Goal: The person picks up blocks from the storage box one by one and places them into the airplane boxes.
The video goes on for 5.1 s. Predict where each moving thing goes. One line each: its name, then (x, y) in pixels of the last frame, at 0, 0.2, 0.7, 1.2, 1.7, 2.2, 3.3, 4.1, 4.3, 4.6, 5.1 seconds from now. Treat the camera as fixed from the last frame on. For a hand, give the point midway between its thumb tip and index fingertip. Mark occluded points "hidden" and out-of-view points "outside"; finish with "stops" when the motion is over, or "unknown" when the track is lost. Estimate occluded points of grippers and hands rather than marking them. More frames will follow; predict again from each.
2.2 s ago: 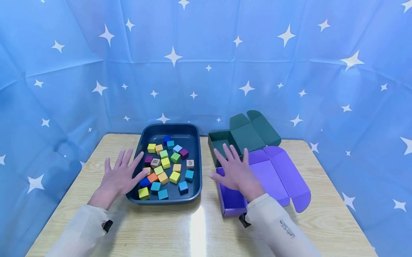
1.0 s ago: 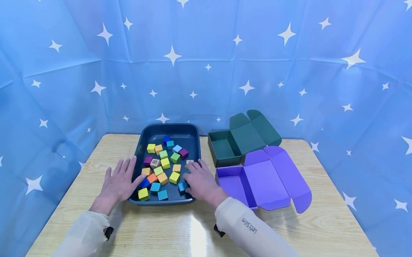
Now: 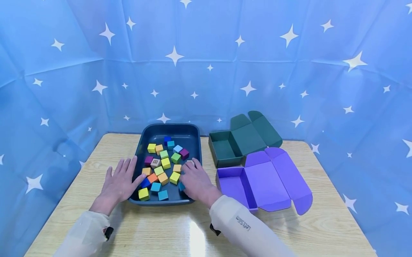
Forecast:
teal cube block: (182, 186) (184, 183) (204, 167) (223, 165) (225, 173) (223, 177) stops
right hand: (187, 185) (188, 182) (209, 168) (227, 167) (230, 174) (227, 178) (228, 181) (226, 177) (226, 177) (225, 174) (209, 166)

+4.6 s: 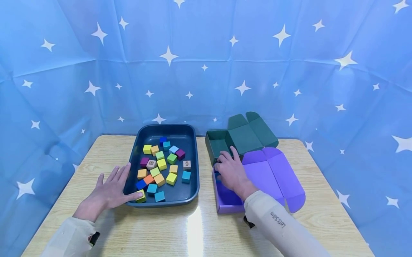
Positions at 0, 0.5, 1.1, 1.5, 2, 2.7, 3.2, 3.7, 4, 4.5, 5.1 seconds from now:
teal cube block: (186, 176) (186, 176) (186, 176) (185, 180) (188, 172) (194, 160) (216, 156) (227, 164) (229, 172) (227, 176) (226, 177)
right hand: (222, 174) (206, 166) (191, 174) (189, 175) (189, 175) (199, 161) (221, 157) (231, 165) (233, 173) (232, 177) (232, 177)

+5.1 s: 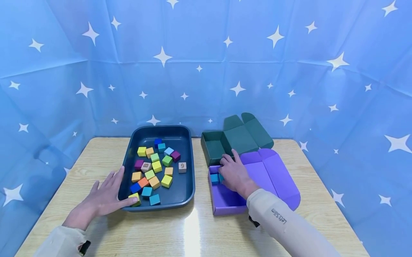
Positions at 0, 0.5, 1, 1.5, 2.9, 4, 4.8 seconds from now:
teal cube block: (154, 200) (154, 200) (154, 200) (154, 200) (154, 200) (156, 198) (183, 174)
right hand: (227, 178) (227, 178) (225, 175) (215, 170) (159, 199) (161, 198) (187, 174)

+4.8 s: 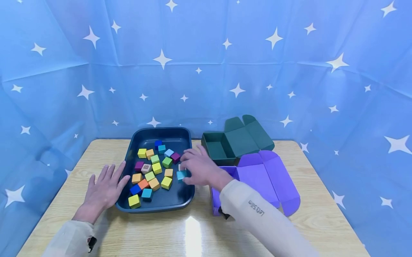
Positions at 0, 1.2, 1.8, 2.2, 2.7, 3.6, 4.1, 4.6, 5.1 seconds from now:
teal cube block: (182, 175) (229, 173) (230, 178) stops
right hand: (186, 176) (234, 174) (235, 178) (237, 180) (237, 179) (201, 174) (175, 180) (170, 182) (170, 182)

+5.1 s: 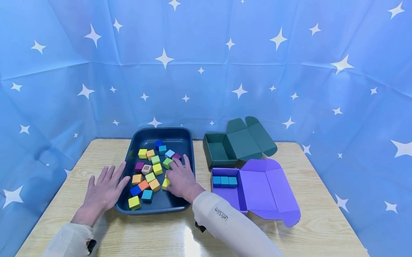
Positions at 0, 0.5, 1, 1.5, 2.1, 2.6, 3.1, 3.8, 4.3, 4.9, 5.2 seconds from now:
yellow cube block: (166, 184) (166, 185) (167, 181) (183, 174) (211, 169) (221, 178) (220, 185) (218, 188) stops
right hand: (171, 183) (172, 186) (171, 181) (187, 175) (215, 169) (226, 179) (224, 186) (222, 188) (224, 189) (219, 181) (206, 175)

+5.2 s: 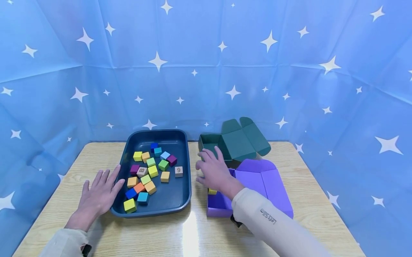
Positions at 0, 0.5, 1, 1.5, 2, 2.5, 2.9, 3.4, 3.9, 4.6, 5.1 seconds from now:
wooden number 9 block: (178, 171) (178, 171) (178, 172) (177, 172) (176, 172) (174, 168) (179, 165) (198, 161) (214, 171) (221, 186) (221, 189)
right hand: (202, 175) (182, 169) (182, 169) (181, 170) (181, 170) (178, 169) (182, 167) (204, 163) (219, 173) (228, 187) (227, 189)

